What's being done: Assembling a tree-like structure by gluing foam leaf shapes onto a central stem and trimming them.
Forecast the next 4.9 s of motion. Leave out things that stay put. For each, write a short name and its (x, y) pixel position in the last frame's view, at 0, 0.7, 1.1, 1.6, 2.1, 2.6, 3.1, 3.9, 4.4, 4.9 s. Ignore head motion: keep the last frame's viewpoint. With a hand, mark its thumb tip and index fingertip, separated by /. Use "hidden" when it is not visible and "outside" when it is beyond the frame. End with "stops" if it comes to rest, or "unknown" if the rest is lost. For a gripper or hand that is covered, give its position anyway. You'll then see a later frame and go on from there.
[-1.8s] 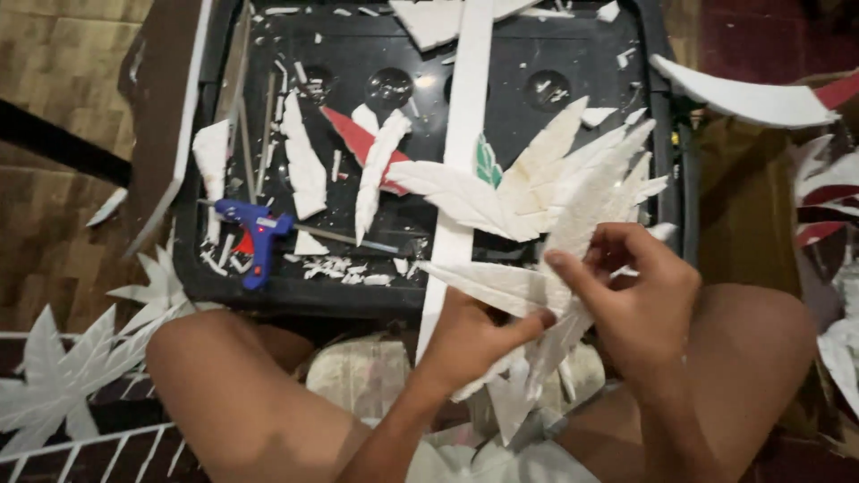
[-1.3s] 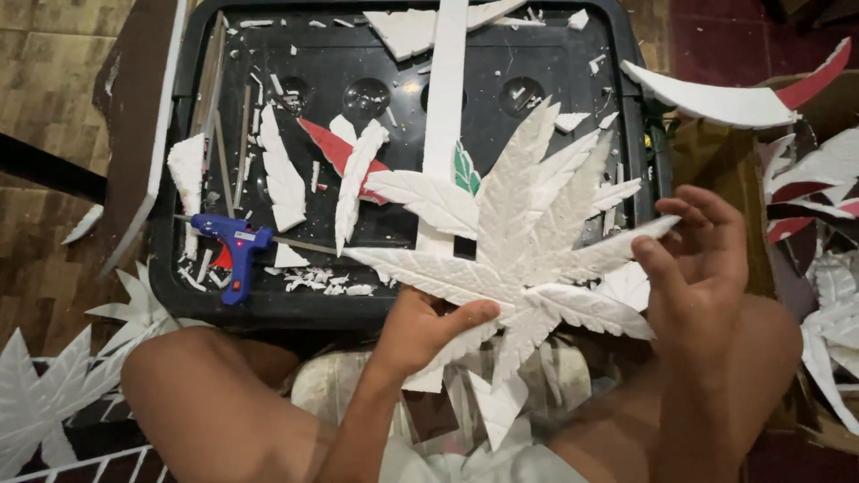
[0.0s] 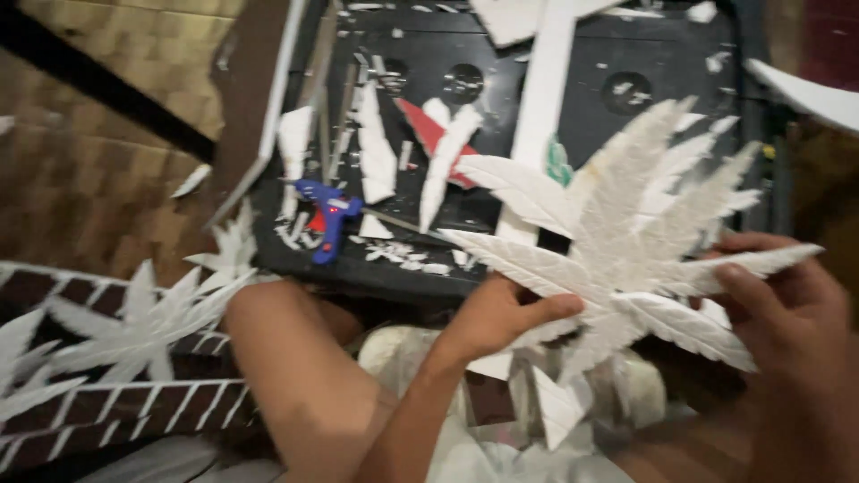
white star-shaped foam leaf: (617, 268) (616, 261) (609, 270) (614, 281) (595, 270) (584, 265) (604, 281) (437, 161) (398, 130) (397, 145)
small single white foam leaflet: (745, 266) (739, 264) (724, 265) (706, 267) (689, 269) (721, 277) (749, 298) (779, 264) (651, 250) (593, 269)
left hand: (570, 310)/(570, 289) (571, 287)/(545, 325) (572, 306)/(563, 309) (576, 320)/(574, 305) (551, 293)/(533, 312) (542, 293)/(551, 276) (560, 315)/(569, 272) (426, 187)/(436, 206) (360, 152)/(339, 159) (579, 275)/(586, 250)
right hand: (734, 278)/(734, 242) (740, 275)/(761, 225) (681, 275)/(712, 252) (653, 302)/(658, 298) (678, 304)/(672, 275) (719, 313)/(782, 199) (665, 325)/(663, 292) (723, 291)/(723, 263) (662, 277)/(679, 246) (632, 262)/(620, 246)

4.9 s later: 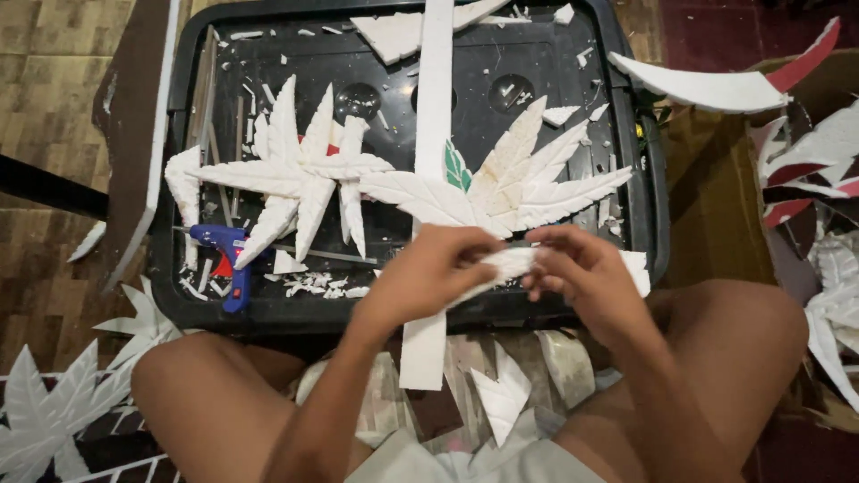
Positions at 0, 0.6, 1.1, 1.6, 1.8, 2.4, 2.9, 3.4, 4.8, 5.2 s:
small single white foam leaflet: (507, 264) (440, 268) (463, 272) (459, 269) (460, 260) (454, 260) (443, 260) (453, 246) (457, 250) (462, 242)
wing-shaped white foam leaf with green tip: (497, 190) (493, 188) (487, 181) (493, 186) (494, 190) (489, 196) (488, 203) (506, 200) (521, 206) (528, 201)
left hand: (493, 273)/(496, 248) (437, 273)/(432, 256) (471, 257)/(454, 234) (476, 257)/(463, 239) (470, 254)/(459, 237) (463, 256)/(453, 239) (444, 254)/(444, 234) (436, 241)/(440, 223) (438, 248)/(440, 233) (433, 237)/(435, 224)
right hand: (541, 251)/(530, 237) (507, 210)/(510, 221) (511, 214)/(523, 245) (516, 225)/(516, 244) (517, 232)/(512, 247) (512, 239)/(509, 252) (507, 245)/(510, 252) (522, 242)/(523, 243) (526, 248)/(524, 252) (532, 241)/(528, 248)

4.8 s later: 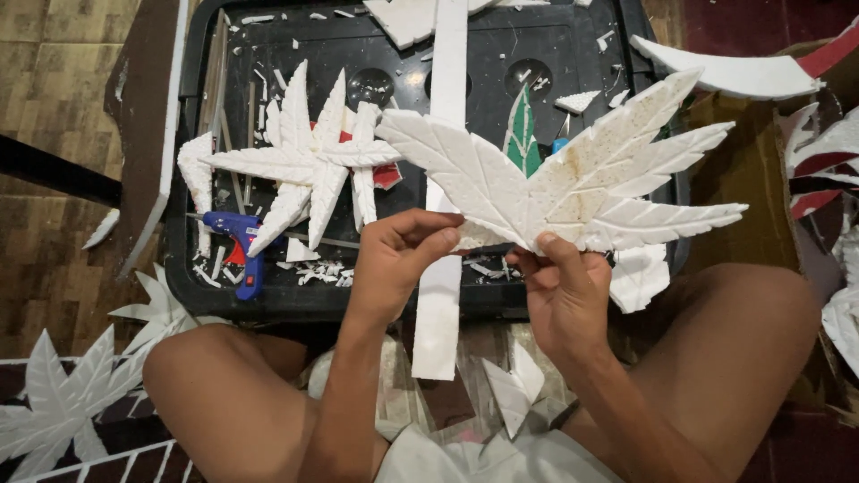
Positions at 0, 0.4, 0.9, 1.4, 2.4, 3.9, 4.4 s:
small single white foam leaflet: (475, 237) (480, 230) (492, 219) (478, 242) (450, 228) (236, 239) (194, 253)
wing-shaped white foam leaf with green tip: (544, 192) (553, 187) (568, 174) (545, 181) (550, 185) (286, 155) (230, 164)
left hand: (456, 235)/(457, 220) (450, 225)/(452, 211) (531, 253)/(516, 236) (525, 234)/(502, 226) (510, 232)/(481, 215) (292, 195)/(266, 207) (235, 209)/(229, 234)
right hand: (545, 237)/(542, 241) (551, 230)/(547, 237) (571, 216)/(564, 224) (552, 218)/(548, 234) (550, 224)/(540, 238) (506, 253)/(507, 226) (528, 258)/(523, 247)

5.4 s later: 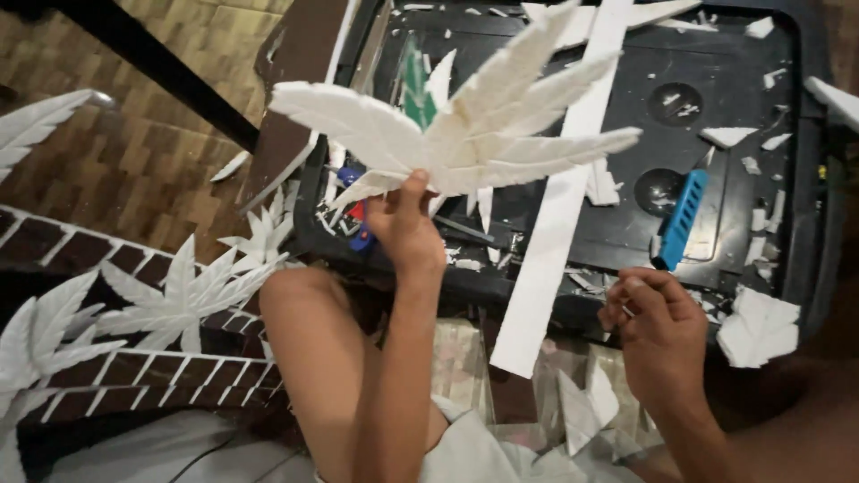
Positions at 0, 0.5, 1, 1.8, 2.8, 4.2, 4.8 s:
small single white foam leaflet: (369, 186) (386, 188) (398, 187) (403, 175) (396, 181) (439, 204) (445, 214)
wing-shaped white foam leaf with green tip: (443, 138) (462, 142) (475, 143) (483, 162) (476, 157) (508, 156) (522, 164)
left hand: (416, 180)/(398, 166) (439, 181)/(425, 174) (451, 181)/(440, 184) (465, 182)/(432, 165) (462, 184)/(428, 169) (500, 188)/(476, 180) (520, 197)/(474, 173)
right hand: (633, 286)/(626, 276) (631, 285)/(622, 275) (631, 287)/(621, 277) (640, 281)/(629, 272) (641, 281)/(629, 271) (627, 259)/(625, 250) (609, 273)/(610, 263)

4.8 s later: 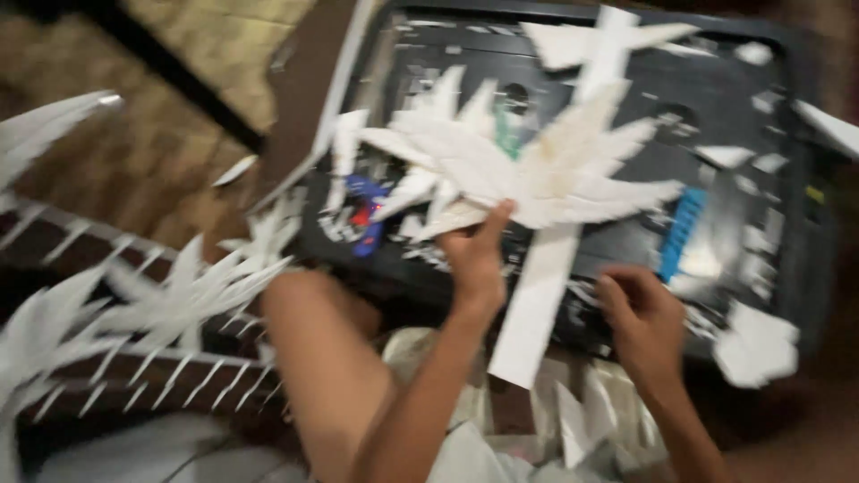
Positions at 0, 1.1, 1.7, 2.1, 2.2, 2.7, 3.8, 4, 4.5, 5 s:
small single white foam leaflet: (450, 220) (447, 266) (530, 251) (583, 233) (578, 234) (592, 232) (527, 231) (527, 231) (527, 231) (542, 236)
wing-shaped white foam leaf with green tip: (523, 174) (564, 228) (640, 218) (687, 220) (682, 220) (678, 213) (660, 190) (679, 180) stops
blue hot glue gun: (366, 207) (366, 207) (366, 207) (366, 207) (366, 207) (365, 206) (414, 205) (487, 222) (618, 286) (608, 283)
left hand: (521, 207)/(477, 182) (549, 264)/(537, 251) (563, 293)/(547, 241) (453, 229)/(449, 216) (456, 229)/(451, 216) (380, 235)/(344, 213) (422, 242)/(384, 198) (497, 272)/(463, 223) (561, 274)/(561, 243) (539, 245)/(534, 229)
right hand: (605, 283)/(606, 274) (612, 261)/(600, 272) (659, 251)/(647, 256) (691, 261)/(679, 244) (686, 261)/(671, 242) (684, 255)/(679, 261) (683, 211)/(631, 224) (655, 239)/(623, 233) (620, 285)/(591, 268) (641, 280)/(583, 270)

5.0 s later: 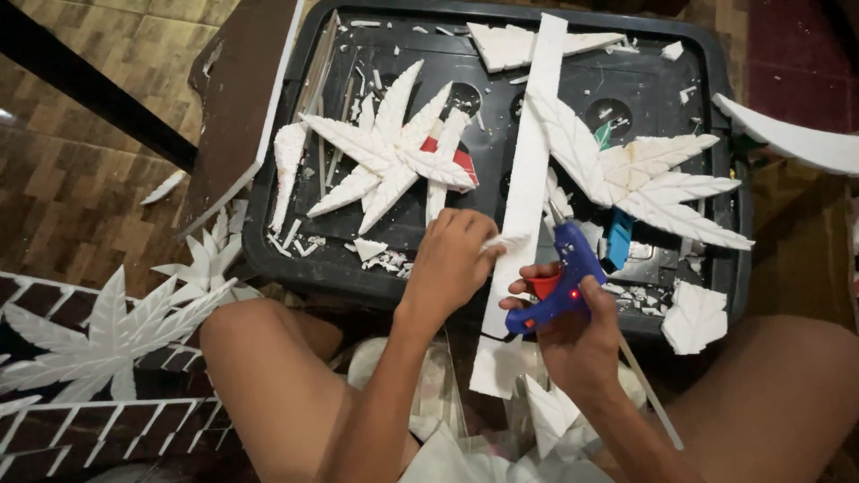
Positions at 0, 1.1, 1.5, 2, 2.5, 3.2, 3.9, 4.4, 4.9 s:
small single white foam leaflet: (502, 243) (471, 253) (477, 246) (443, 243) (463, 257) (480, 263) (472, 266) (479, 262) (483, 265)
blue hot glue gun: (566, 279) (546, 302) (547, 305) (558, 299) (538, 293) (546, 296) (552, 293) (541, 298) (543, 294)
left hand: (498, 248)/(491, 233) (476, 265)/(462, 255) (503, 271)/(472, 250) (476, 257)/(446, 240) (445, 244)/(455, 239) (465, 252)/(480, 242) (455, 247)/(477, 239) (462, 250)/(477, 238) (466, 252)/(481, 239)
right hand: (598, 277)/(543, 270) (596, 281)/(528, 308) (586, 269)/(533, 308) (609, 266)/(542, 299) (583, 277)/(522, 298) (592, 277)/(532, 310) (595, 270)/(538, 299) (592, 281)/(529, 310) (592, 274)/(537, 319)

